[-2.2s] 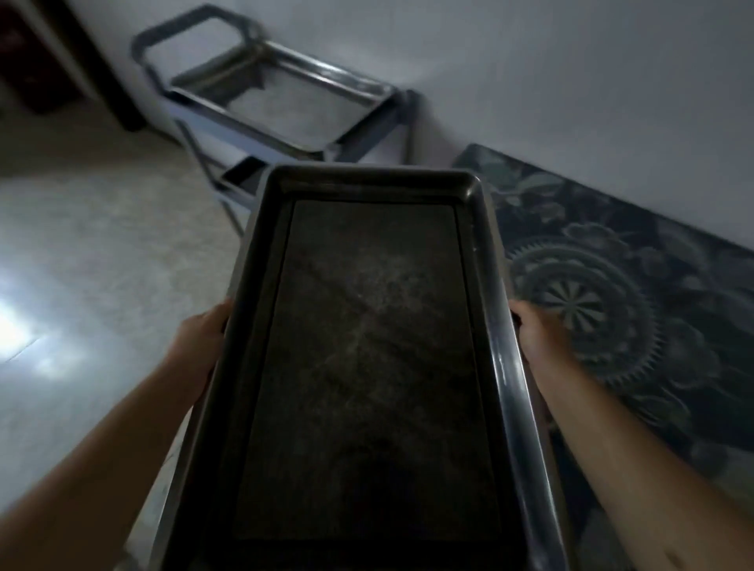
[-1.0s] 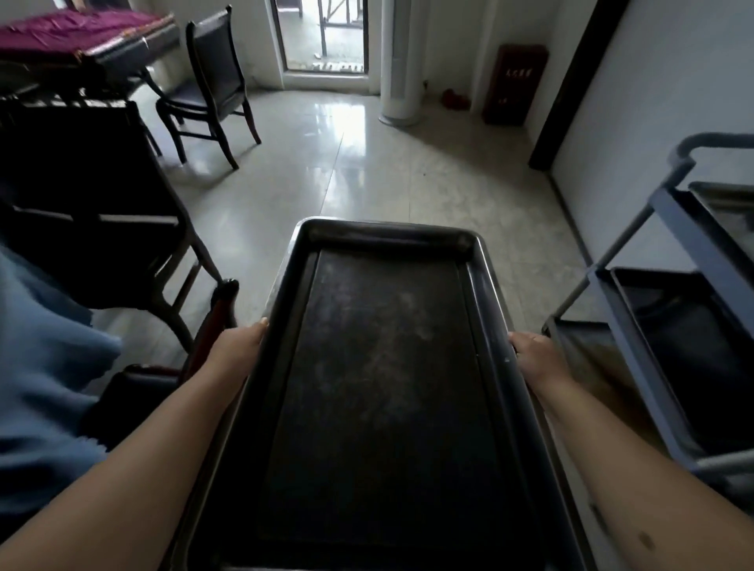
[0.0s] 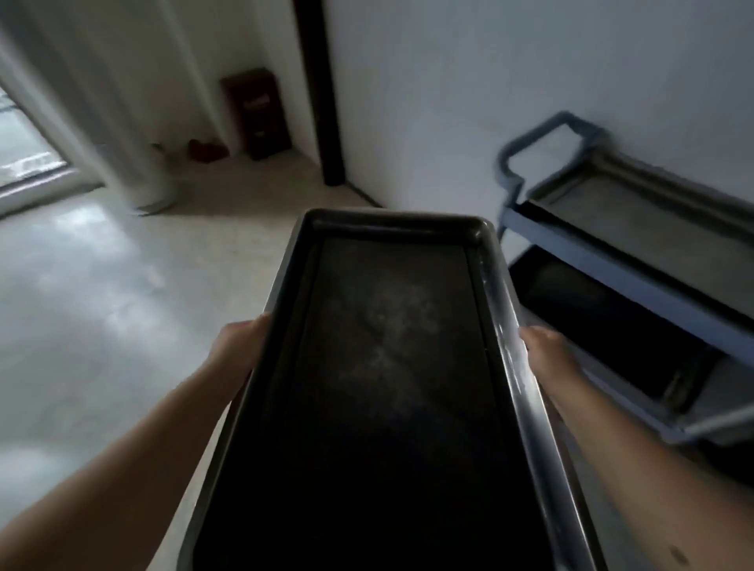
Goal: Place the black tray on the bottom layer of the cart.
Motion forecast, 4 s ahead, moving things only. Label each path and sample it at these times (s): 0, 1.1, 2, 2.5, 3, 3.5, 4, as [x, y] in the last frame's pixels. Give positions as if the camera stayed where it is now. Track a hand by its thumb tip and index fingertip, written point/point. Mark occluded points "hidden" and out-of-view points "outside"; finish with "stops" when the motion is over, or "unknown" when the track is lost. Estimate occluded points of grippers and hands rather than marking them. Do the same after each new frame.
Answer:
black metal tray: [386, 389] [482, 390] [500, 422] [511, 384] [514, 376] stops
left hand: [280, 315]/[281, 348] [446, 288]/[440, 296] [471, 358]/[464, 367] [483, 338]/[478, 347] [487, 333]/[481, 341] [481, 342]/[481, 348] [482, 346]/[484, 350]
right hand: [519, 332]/[521, 344] [620, 451]/[607, 458] [582, 453]/[574, 465] [575, 405]/[571, 411] [579, 398]/[577, 402] [573, 389]/[587, 394] [515, 422]/[506, 422]

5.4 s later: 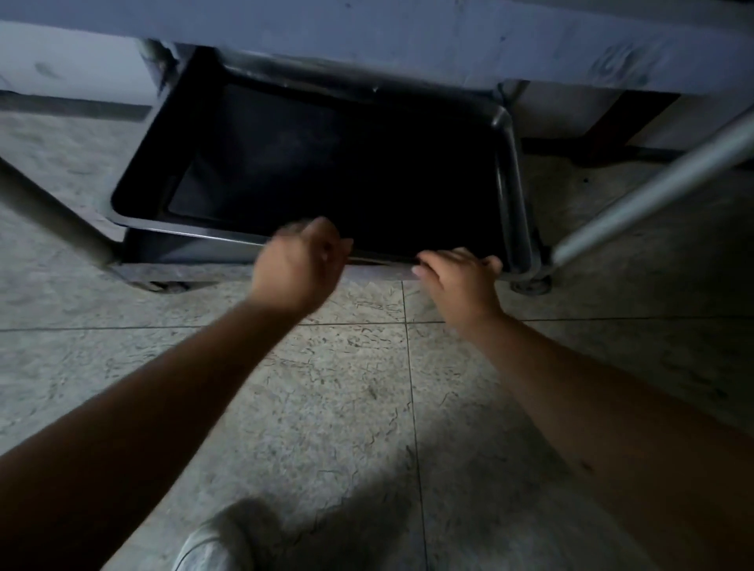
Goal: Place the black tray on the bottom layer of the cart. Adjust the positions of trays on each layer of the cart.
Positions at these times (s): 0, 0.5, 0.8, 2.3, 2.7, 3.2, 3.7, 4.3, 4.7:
black metal tray: [336, 171] [341, 150] [341, 151] [363, 163] stops
left hand: [346, 244]/[332, 249] [320, 237]/[310, 244] [323, 236]/[320, 231] unknown
right hand: [419, 265]/[421, 260] [430, 240]/[429, 229] [429, 239]/[428, 226] unknown

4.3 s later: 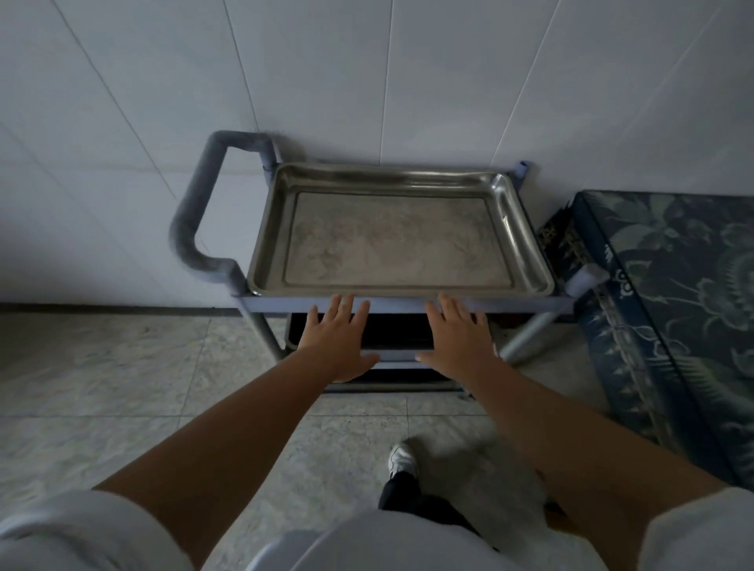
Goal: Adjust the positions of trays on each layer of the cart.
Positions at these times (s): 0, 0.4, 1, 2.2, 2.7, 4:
black metal tray: [392, 377] [392, 377] [392, 377] [392, 377] [392, 377] [373, 360]
left hand: [379, 352]/[364, 297] [346, 447]/[328, 372] [377, 428]/[354, 369] [341, 372]/[334, 365] [353, 393]/[349, 367] [351, 397]/[341, 392]
right hand: [414, 353]/[429, 299] [393, 462]/[419, 384] [426, 438]/[441, 376] [409, 364]/[416, 360] [394, 396]/[395, 376] [391, 397]/[396, 392]

